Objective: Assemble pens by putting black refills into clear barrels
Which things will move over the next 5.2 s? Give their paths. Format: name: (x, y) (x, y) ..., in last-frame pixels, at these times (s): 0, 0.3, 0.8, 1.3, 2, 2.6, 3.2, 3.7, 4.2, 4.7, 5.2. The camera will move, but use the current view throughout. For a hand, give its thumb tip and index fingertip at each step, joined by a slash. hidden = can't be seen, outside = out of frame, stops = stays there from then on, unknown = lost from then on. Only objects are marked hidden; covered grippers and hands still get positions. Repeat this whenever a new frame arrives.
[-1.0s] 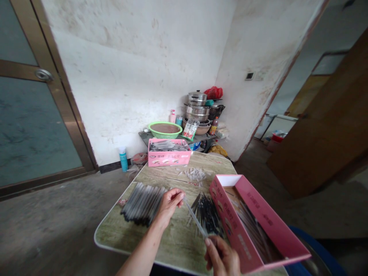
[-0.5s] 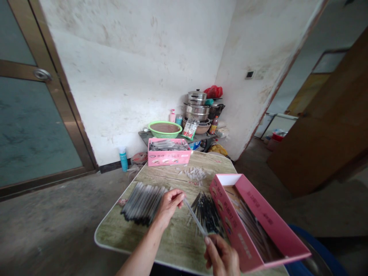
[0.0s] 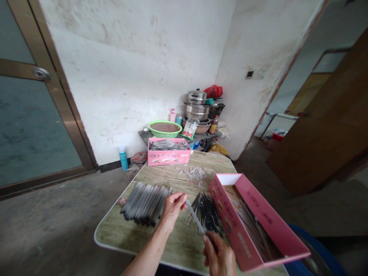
clear pen with black end: (195, 219) (196, 219) (192, 218) (167, 208) stops
clear pen barrel: hidden hidden hidden hidden hidden hidden (247, 206) (238, 200) (235, 197) (221, 203) (201, 220)
thin black refill: hidden hidden hidden hidden hidden hidden hidden (198, 208) (209, 215) (206, 214) hidden
left hand: (188, 195)/(189, 197) (189, 196)/(191, 198) (187, 194)/(189, 195) (167, 185)/(169, 185) (186, 202)/(189, 202) (190, 207)/(191, 209) (189, 207)/(189, 207) (196, 217)/(196, 218) (196, 229)/(197, 228) (200, 212)/(199, 216) (193, 205)/(202, 212)
right hand: (204, 234)/(202, 235) (204, 234)/(203, 250) (200, 232)/(197, 247) (205, 237)/(201, 248) (242, 229)/(240, 243) (254, 236)/(246, 228) (250, 217)/(250, 221) (232, 202)/(229, 207) (230, 198)/(228, 203) (216, 204)/(215, 212) (197, 218)/(197, 232)

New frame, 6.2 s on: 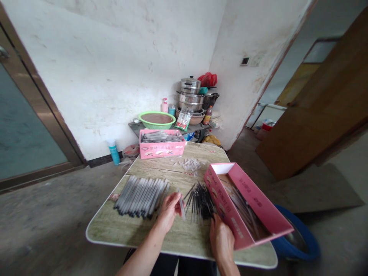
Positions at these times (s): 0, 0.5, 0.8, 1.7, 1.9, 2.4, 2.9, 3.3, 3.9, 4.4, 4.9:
clear pen barrel: (182, 206) (183, 203) (183, 203) (185, 203) (186, 203) (185, 203) (186, 204) (186, 203) (186, 203) (186, 204) (191, 204)
left hand: (181, 194)/(182, 198) (179, 192)/(181, 196) (179, 193)/(180, 195) (180, 193)/(180, 196) (181, 194)/(180, 197) (181, 194)/(181, 197) (181, 195)/(181, 196) (181, 195)/(181, 196) (181, 195)/(182, 196) (182, 195)/(182, 196) (184, 186)/(184, 179)
right hand: (213, 218)/(211, 217) (197, 218)/(197, 217) (194, 216)/(194, 215) (196, 215)/(196, 214) (195, 215)/(196, 214) (196, 214)/(196, 213) (200, 209)/(195, 220) (199, 211)/(195, 222) (198, 211)/(195, 222) (198, 211)/(193, 225) (198, 213)/(196, 228)

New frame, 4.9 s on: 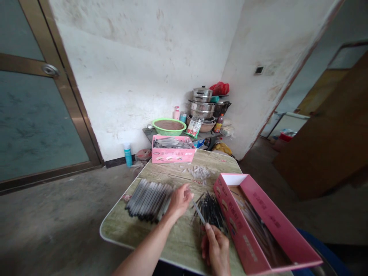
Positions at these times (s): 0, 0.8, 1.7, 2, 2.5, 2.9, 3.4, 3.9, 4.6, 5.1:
clear pen barrel: (200, 214) (203, 216) (197, 218) (197, 218) (197, 220) (197, 221) (171, 207) stops
left hand: (193, 194)/(193, 187) (191, 184)/(192, 180) (187, 194)/(189, 191) (191, 197)/(191, 195) (192, 198)/(195, 196) (194, 199)/(196, 196) (176, 187)/(178, 182) (177, 193)/(180, 189) (192, 207)/(197, 204) (190, 206)/(196, 204)
right hand: (207, 225)/(204, 241) (210, 228)/(205, 242) (206, 234)/(203, 246) (205, 236)/(202, 234) (205, 233)/(201, 249) (204, 234)/(198, 246) (206, 233)/(202, 243) (226, 238)/(222, 250) (270, 235)/(263, 229) (259, 238)/(255, 234)

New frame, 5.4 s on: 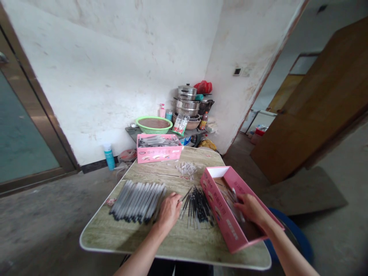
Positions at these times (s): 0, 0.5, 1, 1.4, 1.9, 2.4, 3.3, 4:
clear pen barrel: (235, 196) (228, 202) (236, 187) (232, 188) (205, 203) (190, 208) (186, 204) (187, 204)
thin black refill: hidden (185, 194) (201, 201) (205, 207) hidden hidden hidden hidden
left hand: (180, 202)/(183, 201) (179, 200)/(179, 202) (191, 211)/(189, 213) (195, 215)/(192, 217) (199, 203)/(200, 204) (187, 199)/(188, 202) (181, 198)/(182, 198) (182, 199)/(182, 198)
right hand: (235, 203)/(236, 206) (225, 201)/(224, 202) (234, 185)/(233, 187) (232, 186)/(230, 189) (206, 196)/(205, 206) (207, 205)/(204, 216) (214, 225)/(212, 228) (203, 215)/(202, 220)

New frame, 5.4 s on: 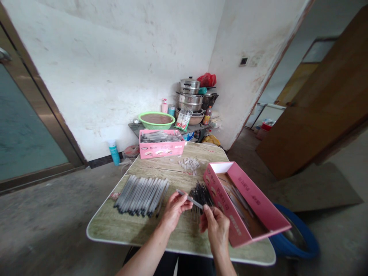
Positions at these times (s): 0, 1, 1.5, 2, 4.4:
left hand: (187, 195)/(186, 195) (187, 196)/(186, 196) (187, 196)/(186, 196) (188, 197)/(187, 197) (189, 179)/(190, 176)

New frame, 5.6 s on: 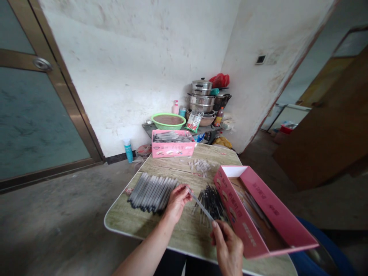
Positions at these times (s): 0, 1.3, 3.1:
left hand: (188, 189)/(189, 187) (192, 191)/(190, 192) (196, 201)/(198, 202)
right hand: (214, 223)/(211, 225) (207, 223)/(204, 232) (224, 222)/(221, 218)

